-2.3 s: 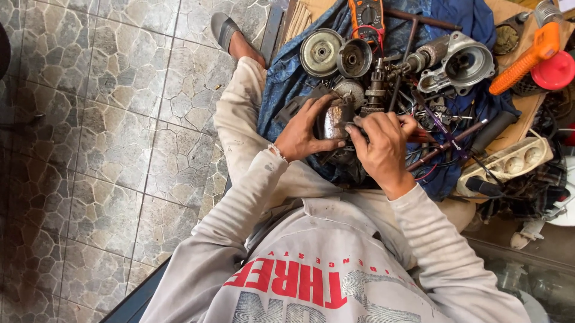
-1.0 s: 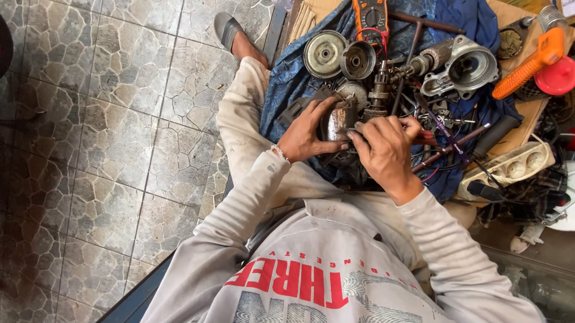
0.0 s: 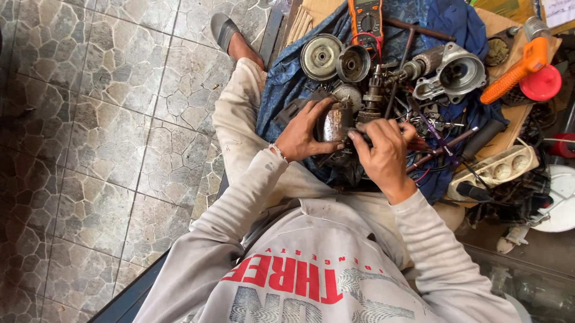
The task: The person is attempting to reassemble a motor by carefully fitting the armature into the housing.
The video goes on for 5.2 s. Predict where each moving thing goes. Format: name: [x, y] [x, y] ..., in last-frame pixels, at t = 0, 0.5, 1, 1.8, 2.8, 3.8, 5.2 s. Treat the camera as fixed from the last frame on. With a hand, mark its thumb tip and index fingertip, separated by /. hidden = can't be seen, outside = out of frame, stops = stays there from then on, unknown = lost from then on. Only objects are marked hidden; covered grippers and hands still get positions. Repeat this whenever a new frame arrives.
red-handled scraping blade: [419, 143] [417, 139] [412, 133] [413, 137] [415, 142] [418, 147] [417, 138]
right hand: [351, 134]/[358, 131] [351, 127]/[358, 124] [346, 118]/[353, 116] [346, 129]/[353, 126] [350, 129]/[353, 126] [352, 141]/[359, 137] [352, 127]/[360, 124]

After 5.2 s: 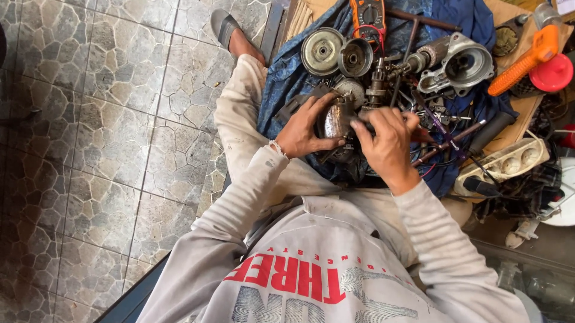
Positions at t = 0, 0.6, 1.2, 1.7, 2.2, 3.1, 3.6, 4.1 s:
red-handled scraping blade: [420, 134] [418, 120] [423, 141] [423, 140] [422, 136] [421, 137] [419, 131] [416, 125]
right hand: [353, 123]/[361, 120] [349, 109]/[357, 105] [353, 136]/[361, 132] [352, 134]/[359, 130] [350, 130]/[357, 126] [353, 129]/[361, 124] [352, 121]/[360, 118] [350, 113]/[360, 111]

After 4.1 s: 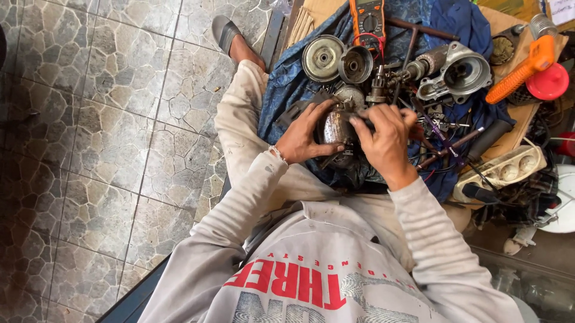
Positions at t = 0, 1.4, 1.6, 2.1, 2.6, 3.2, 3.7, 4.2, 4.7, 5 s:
red-handled scraping blade: [416, 132] [418, 139] [416, 137] [415, 141] [414, 145] [418, 136] [414, 129] [414, 131] [416, 137] [418, 128]
right hand: [351, 119]/[360, 118] [350, 130]/[357, 128] [351, 126]/[357, 123] [351, 129]/[357, 125] [349, 134]/[357, 131] [353, 125]/[360, 123] [350, 119]/[358, 115] [351, 119]/[359, 116] [349, 126]/[356, 123] [354, 115]/[360, 113]

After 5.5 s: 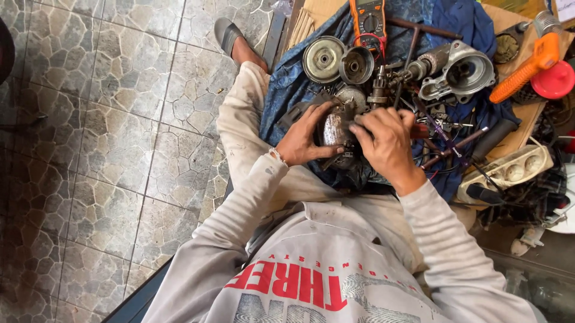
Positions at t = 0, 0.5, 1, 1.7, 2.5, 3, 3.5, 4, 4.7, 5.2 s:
red-handled scraping blade: [419, 131] [424, 141] [421, 135] [426, 131] [432, 134] [433, 134] [433, 134] [418, 127] [419, 129] [416, 125]
right hand: [351, 128]/[356, 124] [354, 140]/[358, 134] [350, 134]/[354, 129] [353, 135]/[357, 131] [358, 136]/[364, 133] [358, 136]/[364, 134] [358, 139]/[363, 136] [352, 120]/[356, 118] stops

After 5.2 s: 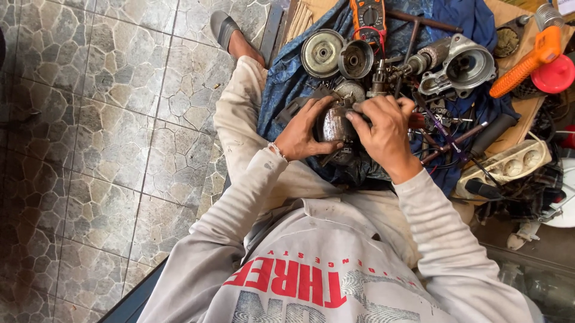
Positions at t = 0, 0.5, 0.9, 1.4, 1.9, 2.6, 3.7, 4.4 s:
red-handled scraping blade: [417, 120] [418, 121] [419, 115] [419, 121] [416, 124] [417, 134] [416, 121] [424, 141]
right hand: [349, 115]/[355, 111] [346, 120]/[350, 116] [347, 117]/[352, 113] [351, 115]/[356, 111] [349, 117]/[355, 114] [353, 126]/[358, 123] [347, 115]/[353, 110] [352, 139]/[358, 133]

